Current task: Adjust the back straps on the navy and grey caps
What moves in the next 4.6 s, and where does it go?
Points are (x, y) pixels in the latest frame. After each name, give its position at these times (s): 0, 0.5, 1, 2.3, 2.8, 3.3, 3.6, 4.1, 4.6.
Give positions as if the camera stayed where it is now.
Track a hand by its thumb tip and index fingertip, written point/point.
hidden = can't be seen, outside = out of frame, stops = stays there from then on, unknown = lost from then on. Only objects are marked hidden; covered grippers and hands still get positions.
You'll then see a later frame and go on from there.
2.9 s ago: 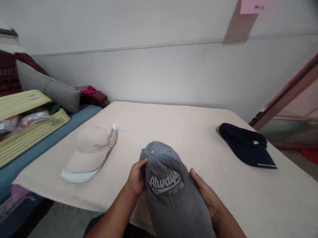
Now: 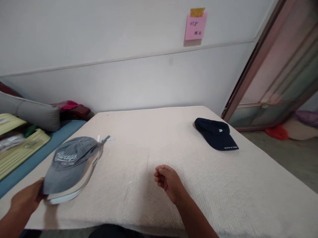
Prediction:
navy baseball cap: (216, 134) (216, 134) (216, 134) (144, 170) (149, 183) (157, 195) (158, 198) (160, 200) (152, 205)
right hand: (159, 170)/(159, 170) (173, 164)/(172, 165) (228, 154)/(232, 154) (155, 202)/(156, 206) (174, 164)/(165, 170) (170, 177)/(165, 171) (174, 167)/(171, 167) (167, 164)/(166, 166) (157, 172)/(151, 164)

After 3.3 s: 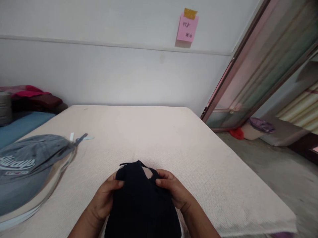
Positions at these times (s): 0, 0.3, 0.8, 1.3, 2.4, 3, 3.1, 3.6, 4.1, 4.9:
navy baseball cap: (141, 202) (141, 204) (143, 206) (135, 213) (140, 213) (136, 207) (133, 206) (146, 199) (146, 189) (6, 164)
left hand: (124, 183)/(127, 174) (132, 185)/(138, 175) (135, 176)/(139, 170) (137, 174)/(140, 173) (139, 178)/(143, 173) (119, 169)/(122, 170) (117, 167)/(120, 170) (128, 169)/(136, 174) (114, 203)/(119, 191) outside
right hand: (157, 182)/(152, 175) (161, 170)/(158, 170) (154, 167)/(152, 169) (142, 178)/(136, 169) (150, 166)/(146, 175) (157, 162)/(156, 167) (155, 162)/(151, 169) (162, 162)/(158, 160) (164, 158)/(162, 156) (141, 163)/(139, 165)

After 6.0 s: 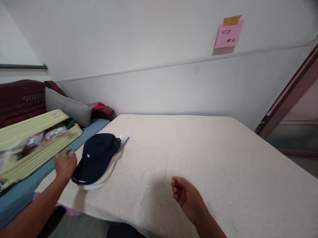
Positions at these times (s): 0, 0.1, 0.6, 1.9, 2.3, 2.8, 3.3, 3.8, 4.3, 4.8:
left hand: (77, 151)/(79, 152) (89, 147)/(91, 145) (176, 187)/(175, 194) (173, 184)/(172, 193) (178, 189)/(178, 199) (173, 189)/(172, 200) (142, 166)/(155, 185) (151, 168)/(165, 197) (146, 165)/(160, 192) (142, 164)/(156, 191)
right hand: (176, 178)/(175, 178) (175, 178)/(174, 179) (177, 188)/(176, 190) (176, 183)/(180, 190) (182, 189)/(185, 196) (178, 192)/(179, 199) (194, 164)/(180, 181) (247, 177)/(213, 194) (235, 176)/(207, 193) (231, 175)/(204, 192)

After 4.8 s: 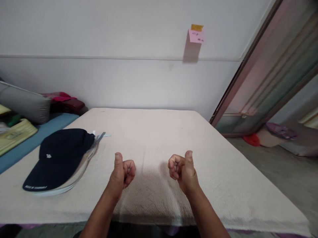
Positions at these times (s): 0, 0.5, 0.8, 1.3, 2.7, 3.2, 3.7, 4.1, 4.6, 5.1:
navy baseball cap: (60, 157) (60, 157) (60, 157) (60, 157) hidden hidden (65, 149) (105, 141) (165, 184) (156, 182)
left hand: (118, 154)/(133, 176) (127, 153)/(141, 176) (132, 153)/(144, 175) (138, 176)/(140, 180) unknown
right hand: (190, 151)/(172, 167) (198, 152)/(179, 168) (197, 152)/(179, 168) (159, 166)/(156, 170) (144, 186)/(144, 191) (143, 185)/(143, 190) (142, 187)/(142, 191) (140, 171)/(141, 179) (179, 163)/(172, 157) (181, 172)/(168, 170)

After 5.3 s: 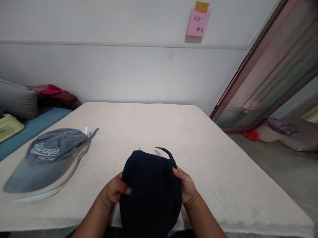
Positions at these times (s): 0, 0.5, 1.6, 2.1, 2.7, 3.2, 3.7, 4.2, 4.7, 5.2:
navy baseball cap: (151, 192) (149, 198) (153, 196) (153, 195) (144, 198) (150, 198) (150, 198) (149, 198) (151, 202) (152, 204)
left hand: (130, 192)/(137, 176) (128, 177)/(131, 168) (139, 167)/(141, 162) (141, 158)/(144, 157) (139, 156)/(140, 159) (147, 162)/(148, 164) (141, 157)/(144, 160) (140, 159)/(144, 162) (145, 162)/(147, 169) (148, 167)/(152, 173)
right hand: (172, 169)/(166, 166) (170, 177)/(168, 171) (170, 161)/(169, 159) (170, 155)/(170, 159) (147, 194)/(149, 196) (157, 162)/(155, 161) (156, 165)/(158, 173) (166, 156)/(162, 154) (159, 164)/(159, 166) (160, 164)/(157, 165)

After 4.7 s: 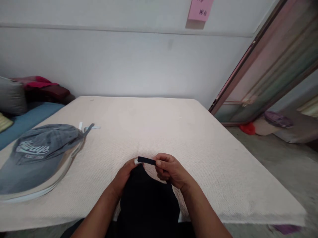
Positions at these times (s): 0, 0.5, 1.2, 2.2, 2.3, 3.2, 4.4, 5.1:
navy baseball cap: (149, 200) (150, 203) (150, 203) (149, 204) (149, 204) (149, 204) (149, 209) (150, 210)
left hand: (143, 159)/(144, 166) (146, 164)/(149, 169) (144, 165)/(147, 168) (144, 166)/(145, 172) (143, 166)/(144, 172) (145, 168)/(147, 170) (147, 171)/(148, 179) (148, 173)/(150, 181)
right hand: (157, 161)/(157, 163) (158, 160)/(155, 161) (156, 159)/(160, 163) (155, 161)/(159, 165) (154, 162)/(158, 166) (154, 163)/(159, 166) (155, 174)/(157, 176) (153, 172)/(157, 176)

